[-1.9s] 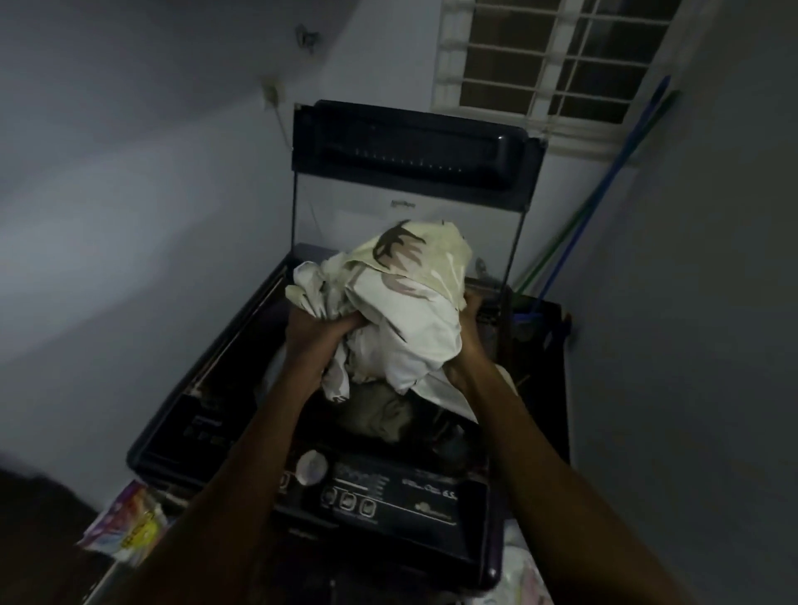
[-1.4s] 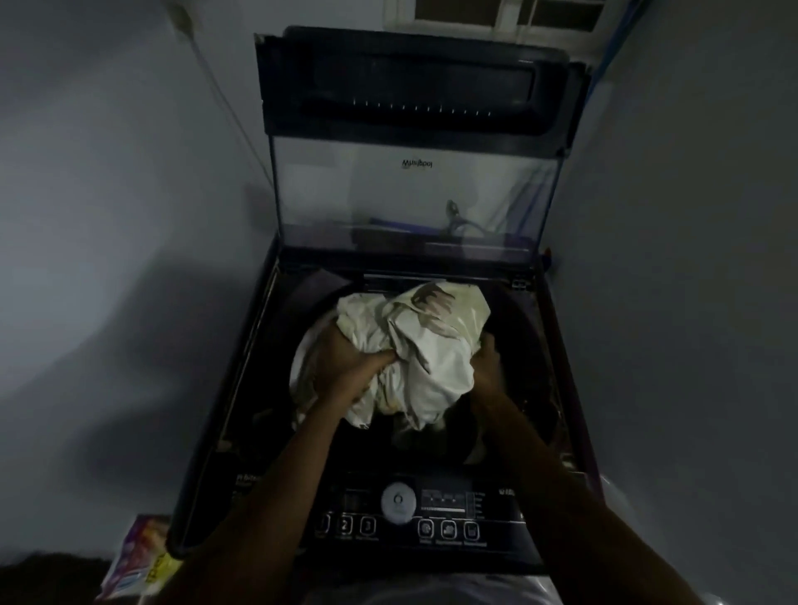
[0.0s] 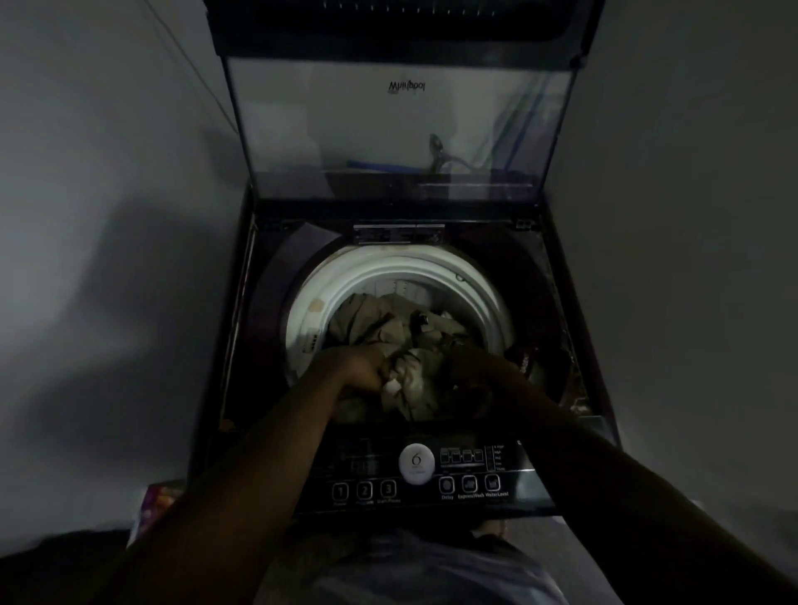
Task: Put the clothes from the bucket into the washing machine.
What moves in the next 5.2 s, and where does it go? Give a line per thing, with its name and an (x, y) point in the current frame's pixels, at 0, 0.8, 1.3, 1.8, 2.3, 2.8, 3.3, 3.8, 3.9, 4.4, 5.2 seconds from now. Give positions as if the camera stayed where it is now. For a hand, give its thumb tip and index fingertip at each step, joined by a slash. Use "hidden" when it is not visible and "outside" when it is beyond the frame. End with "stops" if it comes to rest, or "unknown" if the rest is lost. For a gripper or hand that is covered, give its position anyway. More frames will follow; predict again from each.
pink and white printed cloth: (545, 450) (545, 450) (545, 450) (545, 450) (545, 450) (544, 453) (613, 466) (727, 496) (726, 493) (771, 493) (787, 458)
left hand: (378, 396)/(382, 380) (614, 393)/(604, 362) (706, 474)/(698, 438) (673, 486)/(663, 459) (564, 474)/(560, 457) (522, 470)/(520, 463) (618, 459)/(616, 461) outside outside outside/(795, 383) outside
right hand: (452, 379)/(450, 373) (650, 382)/(635, 366) (763, 467)/(746, 454) (726, 484)/(711, 476) (606, 479)/(601, 461) (582, 467)/(578, 456) (661, 482)/(652, 468) (725, 470)/(713, 453) (743, 460)/(723, 452) outside outside

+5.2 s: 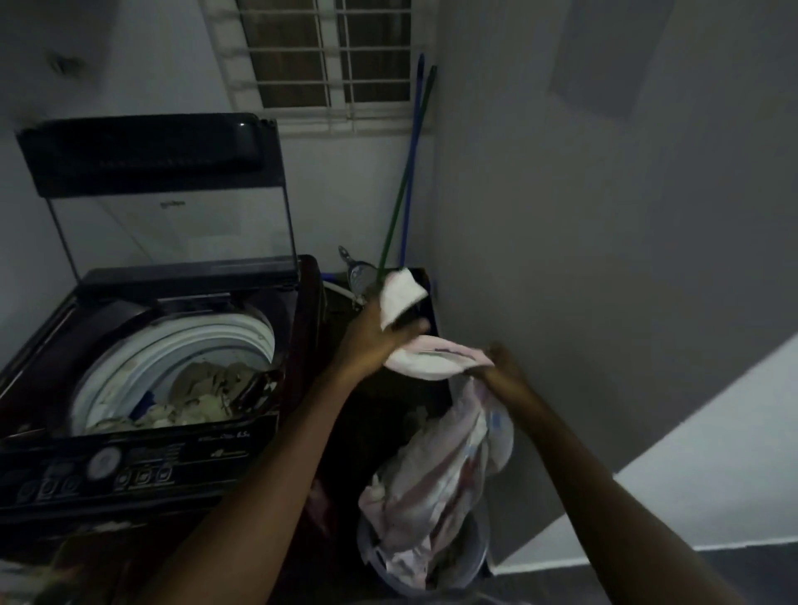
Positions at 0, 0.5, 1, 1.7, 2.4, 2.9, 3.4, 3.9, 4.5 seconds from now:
pink and white printed cloth: (439, 437) (410, 420) (426, 402) (421, 382) (443, 349) (426, 352) (407, 316) (435, 359) (405, 357)
left hand: (426, 324)/(411, 295) (416, 322)/(410, 321) (402, 292)/(389, 285) (438, 319)/(409, 297) (408, 328)/(388, 313) (444, 364)/(431, 342) (405, 276)/(422, 280) (409, 345)/(397, 322) (410, 311)/(390, 302)
right hand: (465, 370)/(470, 362) (462, 314)/(453, 298) (456, 382)/(448, 373) (437, 320)/(437, 268) (490, 306)/(494, 294) unknown

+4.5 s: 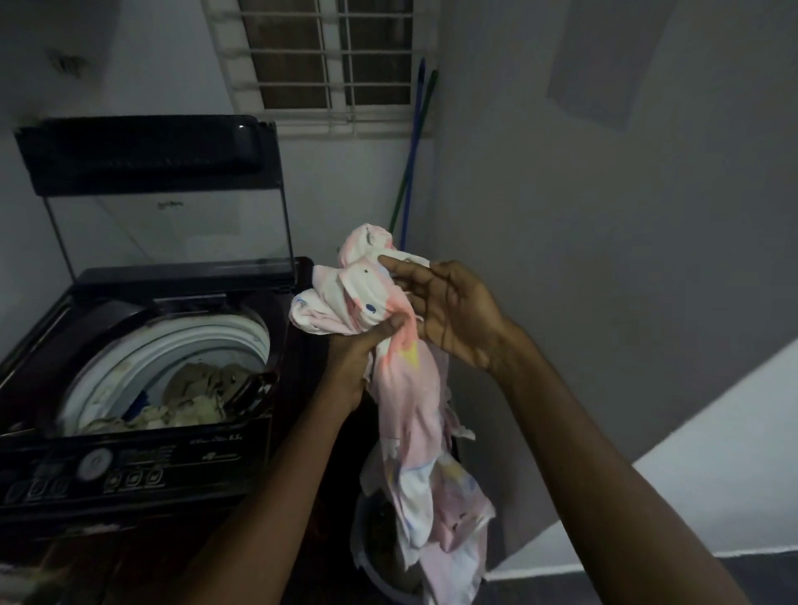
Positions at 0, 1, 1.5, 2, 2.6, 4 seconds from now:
pink and white printed cloth: (399, 362) (412, 331) (401, 331) (387, 312) (383, 303) (331, 263)
left hand: (404, 316)/(385, 306) (355, 331)/(334, 316) (406, 331)/(386, 306) (360, 273)/(366, 284) (341, 300)/(328, 291) (292, 285)/(307, 284)
right hand: (429, 270)/(385, 269) (499, 302)/(493, 290) (431, 266)/(405, 272) (451, 326)/(457, 300) (493, 315)/(484, 310) (391, 357)/(406, 328)

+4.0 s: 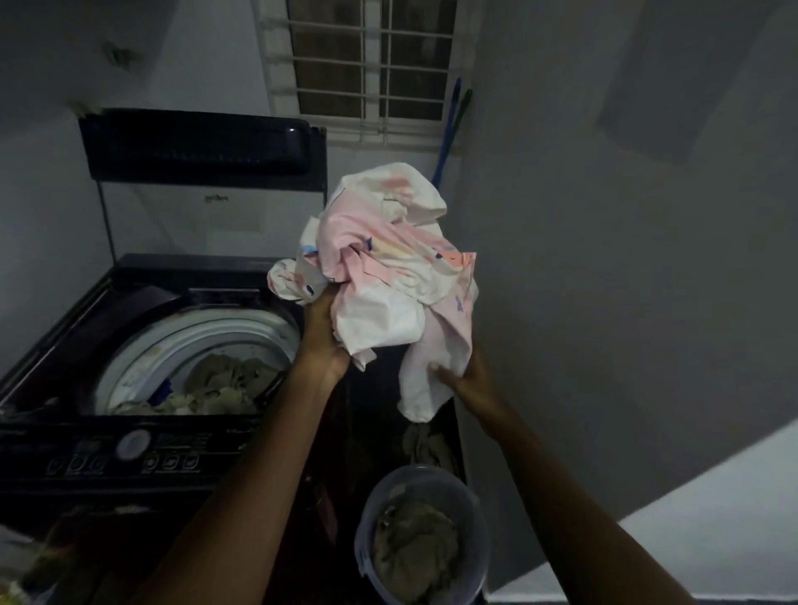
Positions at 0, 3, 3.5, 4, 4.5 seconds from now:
pink and white printed cloth: (389, 268) (237, 353) (230, 362) stops
left hand: (344, 286)/(359, 286) (216, 371)/(220, 351) (237, 358)/(250, 342) (351, 413)/(357, 394) (385, 470)/(392, 453)
right hand: (431, 365)/(447, 338) (233, 366)/(241, 361) (273, 346)/(274, 340) (379, 409)/(376, 403) (424, 460)/(424, 452)

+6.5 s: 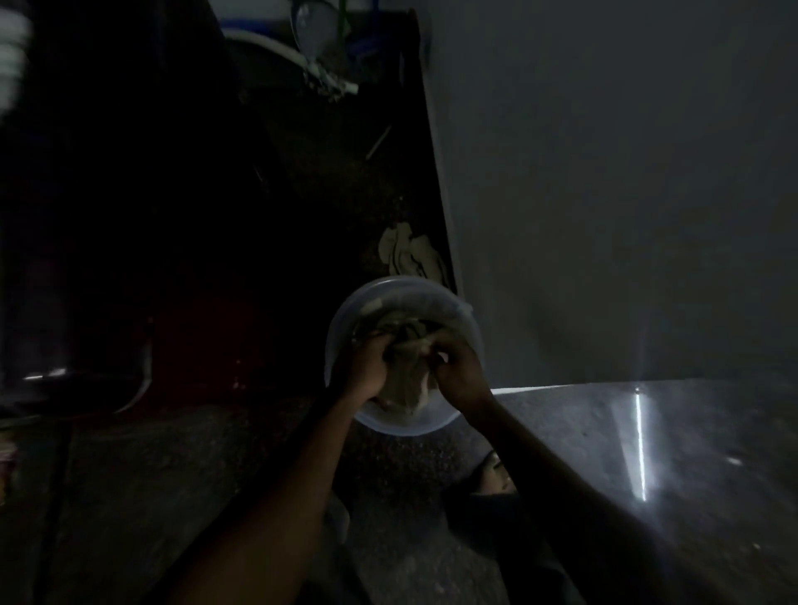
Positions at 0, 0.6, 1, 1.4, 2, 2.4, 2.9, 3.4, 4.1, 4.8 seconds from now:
large khaki cloth: (405, 364) (430, 318) (432, 304) (429, 318) (418, 267) (359, 253) (374, 211) (359, 205) (367, 101) hidden
left hand: (394, 347)/(397, 333) (403, 173)/(434, 160) (349, 174)/(358, 162) outside/(437, 3) outside outside unknown
right hand: (431, 352)/(424, 350) (443, 375)/(506, 287) (576, 189)/(535, 210) outside outside unknown

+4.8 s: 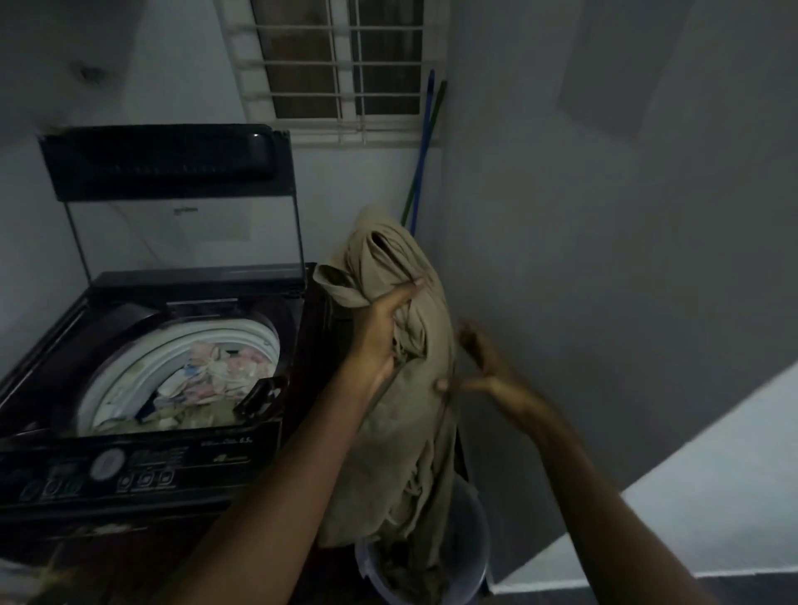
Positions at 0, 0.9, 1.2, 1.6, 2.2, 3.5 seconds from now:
large khaki cloth: (397, 387) (429, 382) (432, 369) (421, 339) (435, 359) (389, 344)
left hand: (423, 285)/(419, 277) (439, 363)/(424, 329) (422, 309)/(412, 289) (388, 264)/(425, 262) (416, 321)/(384, 302) (345, 299)/(359, 293)
right hand: (434, 385)/(453, 321) (447, 283)/(424, 289) (444, 296)/(441, 263) (401, 422)/(407, 388) (462, 280)/(449, 288) (430, 395)/(439, 386)

